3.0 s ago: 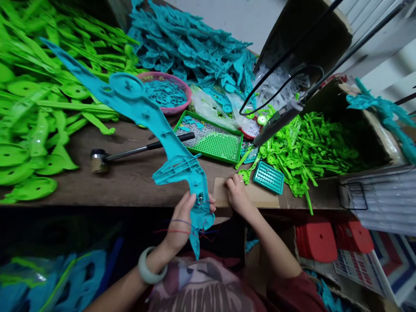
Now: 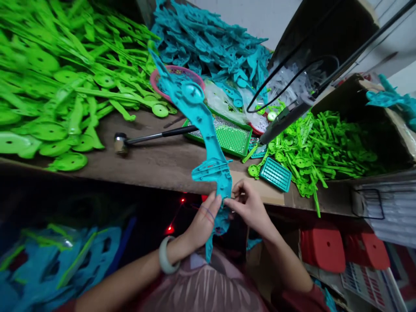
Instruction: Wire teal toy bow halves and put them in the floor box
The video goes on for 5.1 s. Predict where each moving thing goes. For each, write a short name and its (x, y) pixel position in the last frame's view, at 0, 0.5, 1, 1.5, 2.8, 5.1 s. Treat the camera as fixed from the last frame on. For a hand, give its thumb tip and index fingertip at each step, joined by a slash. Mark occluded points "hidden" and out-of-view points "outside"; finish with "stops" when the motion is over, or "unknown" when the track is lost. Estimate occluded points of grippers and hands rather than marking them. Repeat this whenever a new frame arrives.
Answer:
teal toy bow half: (213, 152) (199, 146) (188, 144) (181, 156) (179, 161) (225, 183)
red and blue LED wires: (198, 208) (182, 191) (187, 187) hidden hidden hidden
left hand: (227, 197)/(229, 192) (207, 172)/(214, 181) (207, 168)/(212, 174) (211, 200)/(216, 189) (217, 190)/(223, 187) unknown
right hand: (228, 200)/(237, 198) (239, 202)/(239, 210) (218, 212)/(214, 213) (223, 190)/(228, 193) (221, 190)/(226, 194) unknown

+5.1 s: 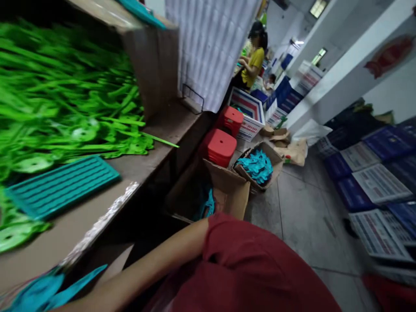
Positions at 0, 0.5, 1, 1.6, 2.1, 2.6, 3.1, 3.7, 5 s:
teal toy bow half: (42, 290) (42, 290) (42, 290) (42, 290) outside hidden outside outside outside

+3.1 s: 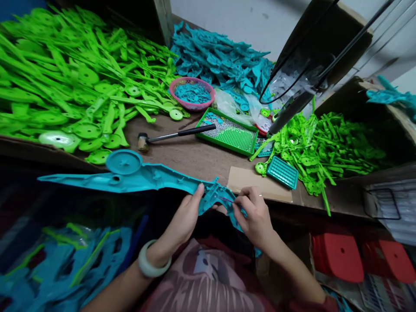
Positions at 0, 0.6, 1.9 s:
teal toy bow half: (182, 183) (195, 195) (202, 204)
red and blue LED wires: (224, 200) (223, 209) (224, 216)
left hand: (206, 184)/(215, 196) (217, 198)/(223, 203) (222, 218)/(221, 210)
right hand: (236, 203)/(233, 207) (230, 215)/(228, 219) (230, 223)/(229, 227)

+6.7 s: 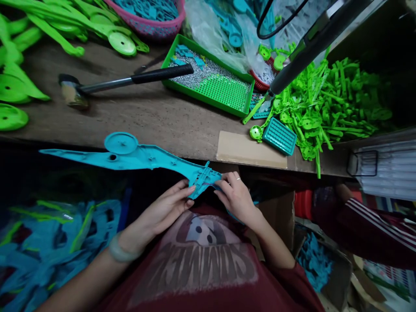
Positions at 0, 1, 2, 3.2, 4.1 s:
teal toy bow half: (182, 168) (187, 169) (181, 168) (186, 164) (194, 170)
left hand: (198, 190)/(195, 182) (202, 193)/(199, 188) (194, 185)/(194, 179) (209, 188)/(208, 186) (211, 197)/(207, 189)

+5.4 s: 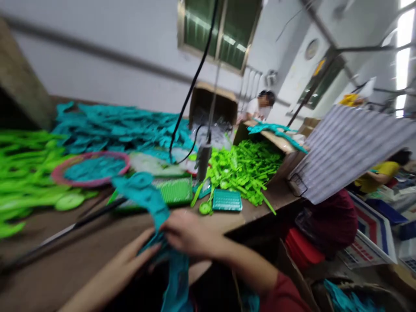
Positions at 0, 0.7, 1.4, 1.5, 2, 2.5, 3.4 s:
teal toy bow half: (162, 221) (178, 241) (181, 243) (181, 243) (184, 245) (185, 238) (199, 235)
red and blue LED wires: hidden (207, 311) outside outside (208, 304) (195, 268) (202, 250)
left hand: (166, 237)/(162, 225) (186, 271)/(173, 255) (195, 283)/(189, 270) (197, 281)/(191, 275) (189, 277)/(176, 259) (189, 260)/(185, 252) (199, 260)/(194, 251)
right hand: (168, 239)/(162, 239) (181, 248)/(178, 253) (186, 249)/(181, 257) (187, 249)/(182, 257) (187, 249)/(185, 254) (190, 229)/(185, 236) (202, 218)/(195, 223)

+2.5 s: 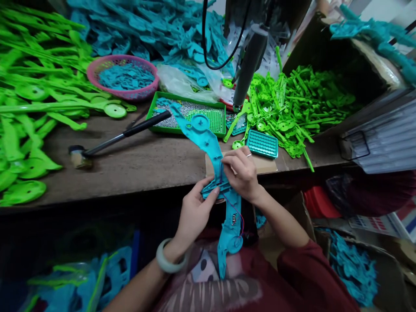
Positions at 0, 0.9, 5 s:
teal toy bow half: (218, 169) (232, 170) (260, 188)
red and blue LED wires: (228, 198) (236, 185) (247, 183)
left hand: (221, 188)/(217, 179) (231, 191)/(226, 181) (269, 226)/(265, 207)
right hand: (224, 162)/(219, 168) (238, 154)/(229, 157) (290, 240)/(288, 230)

